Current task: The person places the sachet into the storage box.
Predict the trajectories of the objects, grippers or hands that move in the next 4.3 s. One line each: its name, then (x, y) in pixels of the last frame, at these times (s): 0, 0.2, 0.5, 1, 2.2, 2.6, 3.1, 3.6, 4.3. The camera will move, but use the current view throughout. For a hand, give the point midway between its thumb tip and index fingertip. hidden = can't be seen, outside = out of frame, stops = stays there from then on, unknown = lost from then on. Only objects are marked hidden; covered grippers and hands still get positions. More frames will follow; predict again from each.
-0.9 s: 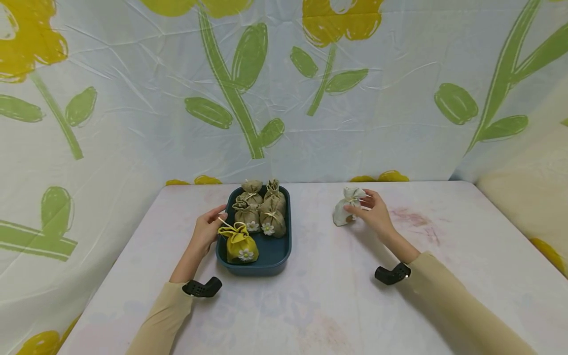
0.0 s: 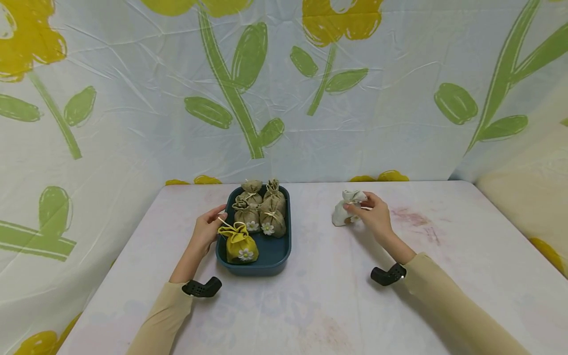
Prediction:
white drawstring sachet with a flower: (344, 211) (344, 211) (343, 212) (342, 212) (341, 211) (339, 214) (329, 214) (315, 214) (290, 221)
right hand: (360, 200) (359, 201) (356, 204) (358, 204) (358, 204) (354, 205) (344, 204) (331, 205) (306, 211)

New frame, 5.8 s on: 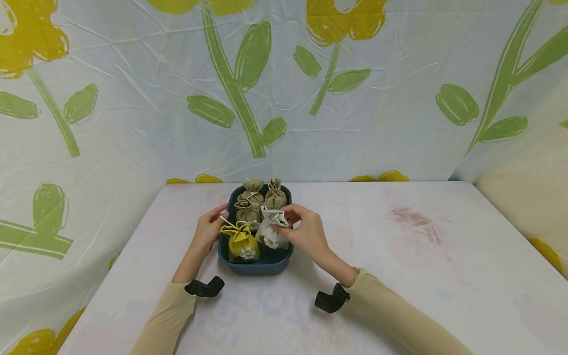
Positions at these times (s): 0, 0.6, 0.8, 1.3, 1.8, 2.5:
right hand: (284, 221) (283, 225) (285, 227) (288, 229) (302, 223) (357, 215)

